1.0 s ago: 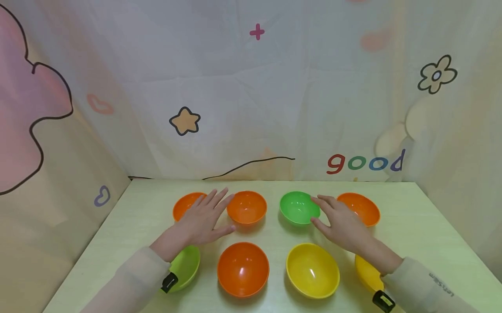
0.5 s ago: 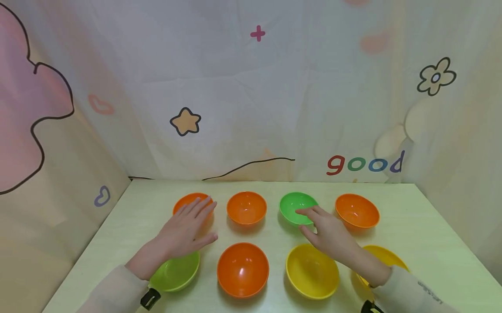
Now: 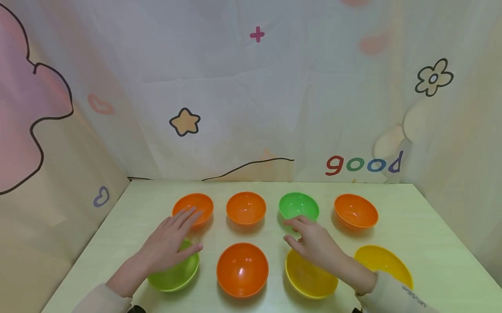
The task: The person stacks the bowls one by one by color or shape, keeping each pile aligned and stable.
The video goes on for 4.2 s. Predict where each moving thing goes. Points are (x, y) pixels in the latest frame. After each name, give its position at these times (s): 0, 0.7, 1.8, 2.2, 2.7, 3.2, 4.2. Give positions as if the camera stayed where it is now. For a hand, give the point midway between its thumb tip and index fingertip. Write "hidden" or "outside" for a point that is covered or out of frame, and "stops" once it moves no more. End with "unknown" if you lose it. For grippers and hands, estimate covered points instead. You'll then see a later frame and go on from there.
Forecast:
left hand: (206, 223) (188, 228) (180, 237) (177, 240) stops
right hand: (283, 227) (267, 237) (257, 237) (255, 238) (254, 241) stops

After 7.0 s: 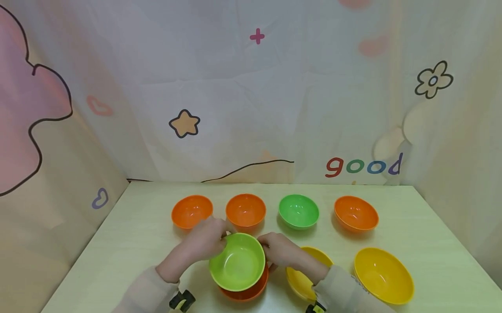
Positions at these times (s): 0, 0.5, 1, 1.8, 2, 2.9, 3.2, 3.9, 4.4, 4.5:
lime green bowl: (238, 262) (240, 267) stops

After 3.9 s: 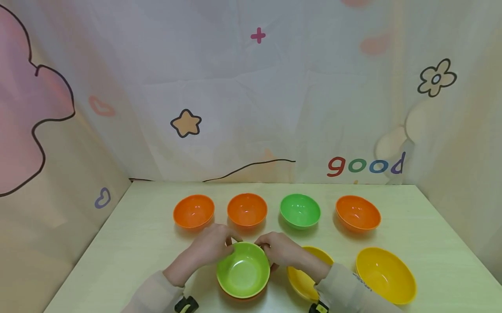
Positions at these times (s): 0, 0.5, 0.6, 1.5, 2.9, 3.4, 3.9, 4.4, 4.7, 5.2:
left hand: (238, 239) (233, 238) (232, 239) (228, 245) (229, 247) stops
right hand: (257, 244) (258, 244) (258, 244) (258, 245) (258, 244) (260, 243) (261, 236) (275, 227) (289, 226) (301, 231)

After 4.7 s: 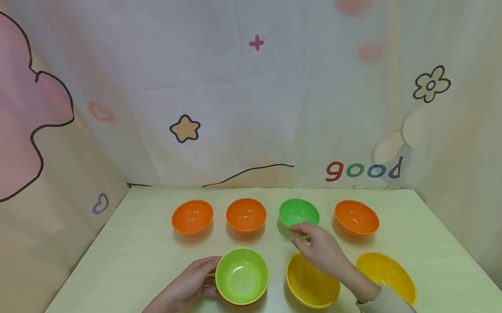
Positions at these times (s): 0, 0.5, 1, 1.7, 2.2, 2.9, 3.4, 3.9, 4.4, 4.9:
right hand: (288, 230) (300, 236) (309, 241) (313, 250) (314, 255) (317, 255) stops

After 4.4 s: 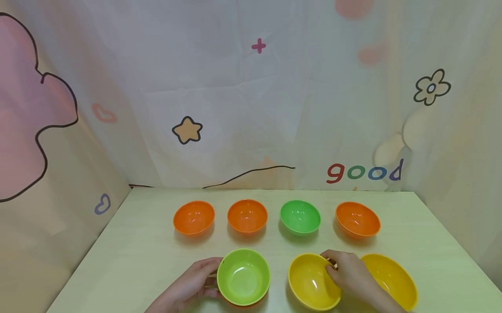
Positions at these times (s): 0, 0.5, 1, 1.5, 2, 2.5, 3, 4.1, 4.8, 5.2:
yellow bowl: (315, 282) (315, 282) (314, 280) (310, 271) (300, 262) (287, 256) hidden (247, 273) stops
right hand: (320, 258) (319, 258) (319, 254) (315, 246) (305, 238) (294, 231) unknown

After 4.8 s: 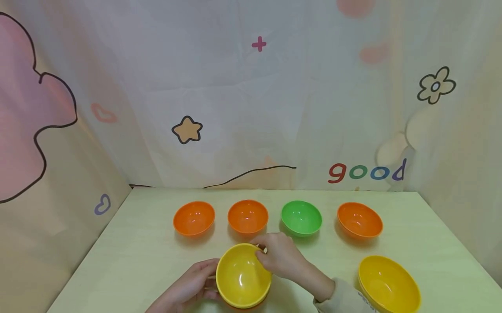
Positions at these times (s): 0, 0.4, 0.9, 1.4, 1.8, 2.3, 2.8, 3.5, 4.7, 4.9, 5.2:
right hand: (254, 244) (252, 243) (251, 243) (252, 243) (253, 243) (253, 243) (253, 243) (253, 244) (267, 244) (277, 247) (294, 250)

